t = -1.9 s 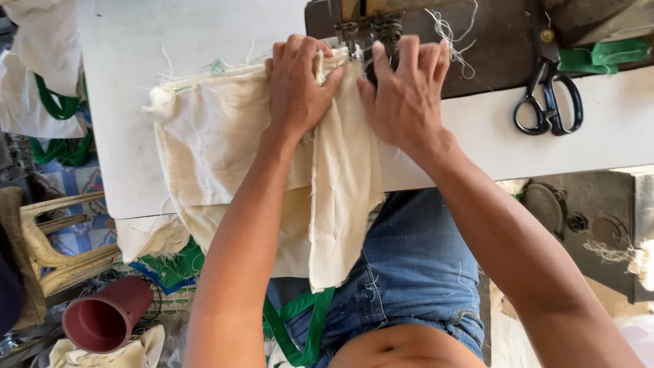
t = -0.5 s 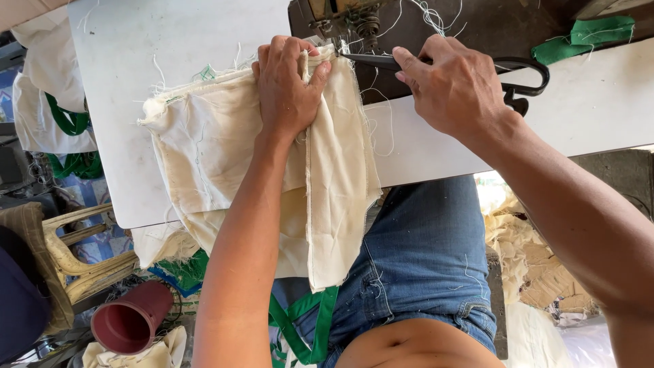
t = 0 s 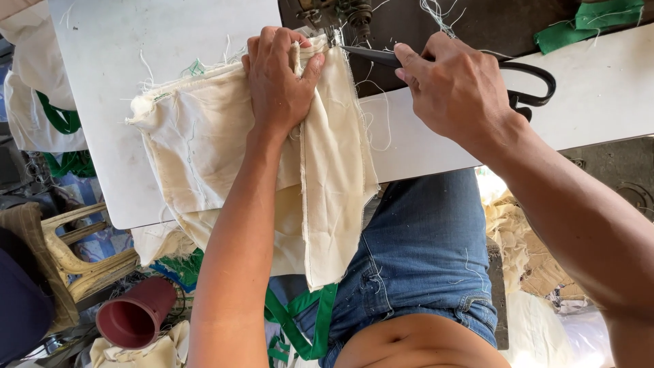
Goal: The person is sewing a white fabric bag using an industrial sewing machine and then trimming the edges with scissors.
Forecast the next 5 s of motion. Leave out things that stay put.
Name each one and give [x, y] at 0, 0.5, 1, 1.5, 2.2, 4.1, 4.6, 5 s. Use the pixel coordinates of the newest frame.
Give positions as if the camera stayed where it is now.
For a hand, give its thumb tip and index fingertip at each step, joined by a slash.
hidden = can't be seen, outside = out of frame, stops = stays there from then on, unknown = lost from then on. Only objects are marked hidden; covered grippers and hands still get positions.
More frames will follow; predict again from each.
cream fabric bag with green handles: [250, 158] [250, 159] [252, 159] [252, 161] [294, 187] [272, 110] [265, 193] [265, 199]
black tailor's scissors: [462, 70] [461, 65] [462, 64] [497, 51] [549, 33] stops
left hand: [318, 58]/[304, 49] [319, 59]/[305, 51] [320, 59]/[306, 51] [319, 57]/[305, 49] [335, 123]/[328, 100] [257, 146]/[263, 136] [372, 251]/[364, 235] [330, 314]/[345, 253]

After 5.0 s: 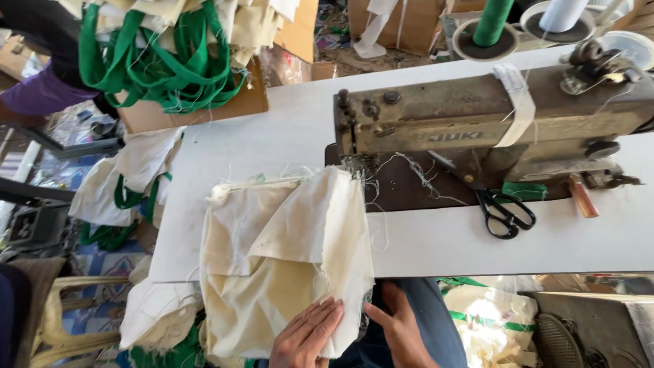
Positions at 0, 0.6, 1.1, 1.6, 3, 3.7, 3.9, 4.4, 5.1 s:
cream fabric bag with green handles: [286, 264] [288, 264] [284, 263] [294, 251] [283, 278] [285, 276] [284, 275] [282, 278] [280, 279]
left hand: [322, 352]/[340, 308] [342, 333]/[359, 323] [346, 340]/[353, 328] [307, 308]/[312, 296] outside/[357, 359] [358, 367]/[357, 359] [358, 361]/[355, 358] [355, 359]/[355, 358] [346, 357]/[350, 362]
right hand: [367, 303]/[379, 287] [362, 330]/[361, 330] [354, 343]/[354, 337] [363, 334]/[364, 336] [365, 359]/[370, 322] [366, 358]/[359, 353] [366, 357]/[360, 353] [360, 361]/[360, 356] [357, 365]/[350, 353]

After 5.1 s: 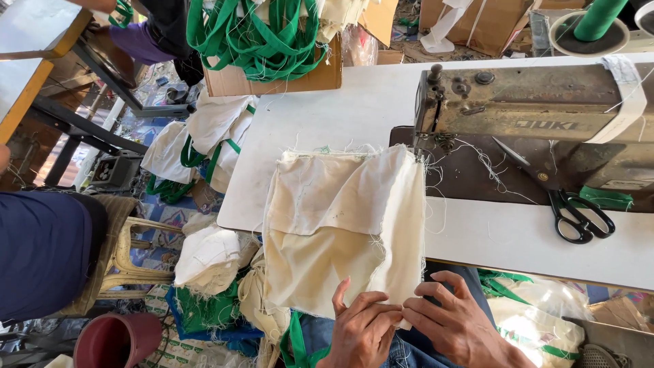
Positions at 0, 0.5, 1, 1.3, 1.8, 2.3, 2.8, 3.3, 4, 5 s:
cream fabric bag with green handles: [344, 233] [343, 229] [343, 228] [344, 228] [353, 221] [355, 213] [358, 218] [349, 221] [346, 202] [342, 175]
left hand: [399, 313]/[400, 319] [393, 313]/[393, 313] [389, 308]/[398, 309] [388, 307]/[396, 302] [378, 295]/[393, 296] [370, 288]/[376, 293] [398, 298]/[400, 303] [394, 296]/[397, 305] [405, 219]/[409, 209] [400, 198]/[399, 196]
right hand: [411, 320]/[403, 311] [414, 313]/[401, 308] [412, 314]/[402, 310] [408, 305]/[397, 304] [420, 263]/[425, 226] [409, 276]/[424, 231] [418, 272]/[426, 233] [415, 272]/[421, 235] [422, 270]/[425, 235] [408, 244]/[418, 207]

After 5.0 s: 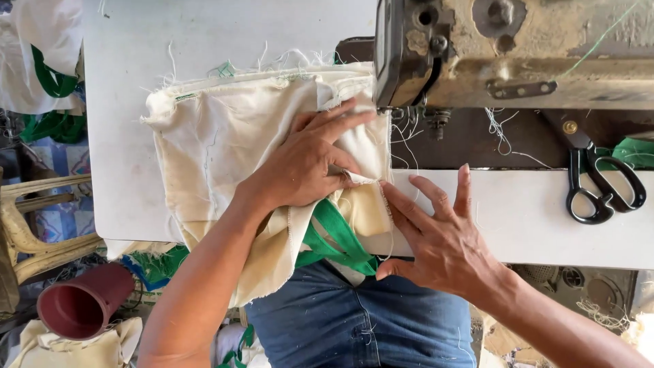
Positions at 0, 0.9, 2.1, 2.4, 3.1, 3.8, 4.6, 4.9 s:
cream fabric bag with green handles: [261, 164] [281, 180] [269, 146] [268, 155] [284, 172] [277, 154] [282, 156] [275, 151]
left hand: [358, 188]/[357, 185] [357, 250]/[357, 267] [356, 155]/[378, 122] [362, 210]/[367, 209] [362, 242]/[378, 249] [366, 226]/[372, 231] [371, 239]/[383, 234] [367, 225]/[379, 223]
right hand: [374, 277]/[385, 199] [372, 257]/[395, 187] [370, 233]/[394, 159] [380, 207]/[403, 164] [403, 218]/[388, 187] [451, 209]/[466, 177] [651, 215]/outside outside

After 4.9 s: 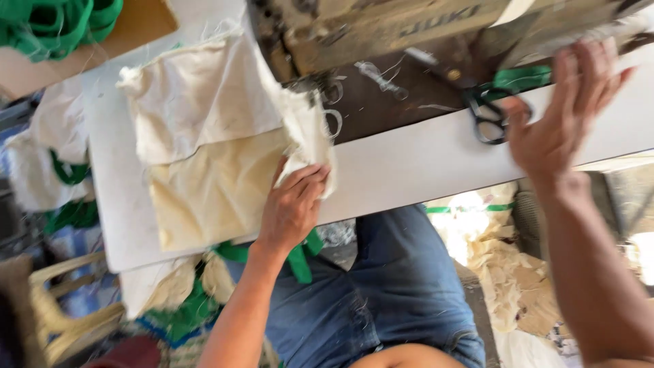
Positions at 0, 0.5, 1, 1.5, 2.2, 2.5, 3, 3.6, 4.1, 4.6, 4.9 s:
cream fabric bag with green handles: [225, 143] [252, 134] [246, 137] [218, 155] [217, 154] [218, 155] [211, 154] [218, 149] stops
left hand: [315, 188]/[324, 184] [315, 188]/[322, 185] [317, 181]/[322, 185] [321, 182]/[312, 179] [317, 173]/[316, 180] [315, 172]/[316, 180] [282, 166]/[284, 170] [279, 160]/[276, 163] [301, 170]/[294, 175] [295, 164]/[289, 172] [308, 174]/[298, 176]
right hand: [499, 107]/[544, 61] [338, 182]/[327, 177] [336, 184]/[326, 180] [327, 175]/[327, 175] [319, 180]/[323, 179] [317, 184]/[317, 164] [304, 162]/[309, 147] [324, 149]/[334, 138] [309, 166]/[311, 158] [323, 164]/[321, 173] [324, 171]/[325, 178]

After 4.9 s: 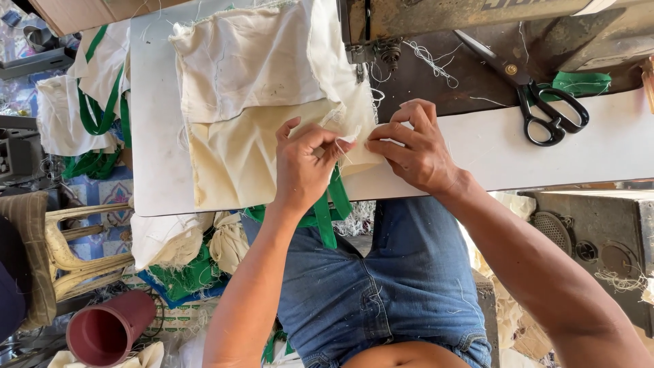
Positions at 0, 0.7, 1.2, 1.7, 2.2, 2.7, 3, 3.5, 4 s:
cream fabric bag with green handles: [271, 104] [271, 107] [268, 100] [264, 67] [263, 63] [262, 54] [256, 45] [257, 49] [252, 48]
left hand: [355, 141]/[343, 143] [389, 158]/[374, 156] [362, 125]/[356, 110] [353, 84]/[350, 73] [362, 122]/[359, 111] [357, 129]/[362, 115] [346, 110]/[353, 98] [348, 102]/[354, 80] [348, 112]/[356, 88]
right hand: [370, 142]/[369, 149] [374, 156]/[383, 163] [370, 149]/[378, 155] [364, 107]/[368, 112] [374, 126]/[379, 126] [372, 147]/[372, 119] [369, 119]/[366, 95] [482, 105]/[504, 65] [552, 104]/[592, 68]

